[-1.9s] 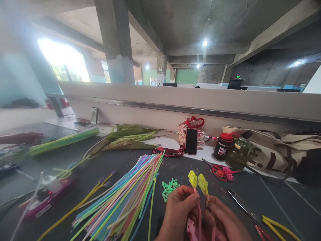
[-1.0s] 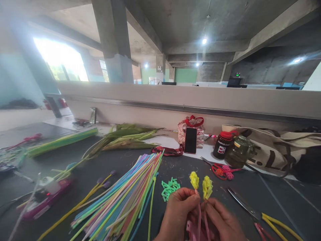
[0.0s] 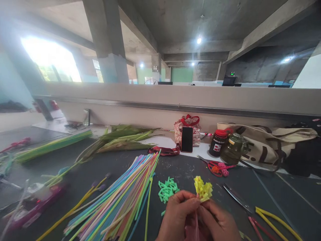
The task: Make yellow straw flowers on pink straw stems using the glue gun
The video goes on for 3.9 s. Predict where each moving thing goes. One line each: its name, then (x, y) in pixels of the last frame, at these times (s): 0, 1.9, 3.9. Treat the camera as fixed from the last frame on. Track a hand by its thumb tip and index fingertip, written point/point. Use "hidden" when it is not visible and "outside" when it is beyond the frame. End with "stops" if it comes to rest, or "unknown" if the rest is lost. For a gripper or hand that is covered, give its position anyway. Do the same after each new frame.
left hand: (199, 200)/(193, 204) (200, 201)/(196, 191) (198, 197)/(196, 197)

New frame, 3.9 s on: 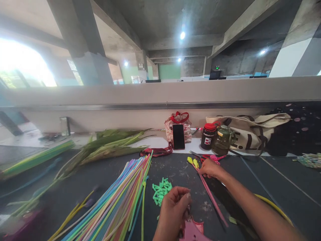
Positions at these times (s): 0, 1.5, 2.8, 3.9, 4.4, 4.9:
yellow straw flower on pink stem: hidden (205, 179) (205, 179) hidden (189, 193) (197, 206)
left hand: (191, 195)/(190, 195) (187, 190)/(184, 191) (212, 216)/(204, 221) (189, 191)/(191, 207) (187, 191)/(194, 202) (197, 208)/(198, 219)

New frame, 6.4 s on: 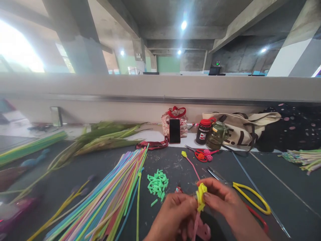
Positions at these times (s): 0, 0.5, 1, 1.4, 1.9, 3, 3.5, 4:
yellow straw flower on pink stem: (200, 207) (200, 206) (199, 203) (195, 200) (196, 202) (185, 190) (181, 186) (191, 193)
scissors with yellow and red handles: (231, 186) (231, 186) (231, 186) (231, 186) (231, 186) hidden hidden (210, 175)
left hand: (198, 200)/(201, 218) (200, 208)/(200, 221) (204, 209)/(198, 220) (199, 202)/(194, 213) (199, 205)/(196, 219) (187, 192)/(187, 201) (181, 188)/(183, 194) (193, 196)/(190, 202)
right hand: (203, 195)/(198, 189) (203, 203)/(197, 184) (199, 207)/(195, 187) (201, 199)/(196, 183) (197, 204)/(195, 203) unknown

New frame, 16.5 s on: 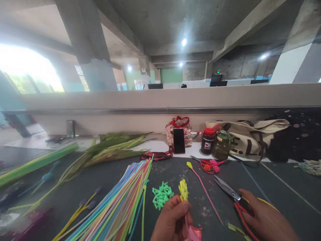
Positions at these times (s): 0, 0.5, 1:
yellow straw flower on pink stem: (203, 187) (203, 187) (197, 176)
left hand: (187, 203)/(185, 209) (186, 196)/(188, 206) (186, 195)/(187, 200)
right hand: (244, 208)/(238, 194) (242, 202)/(237, 200) (194, 175)/(195, 171)

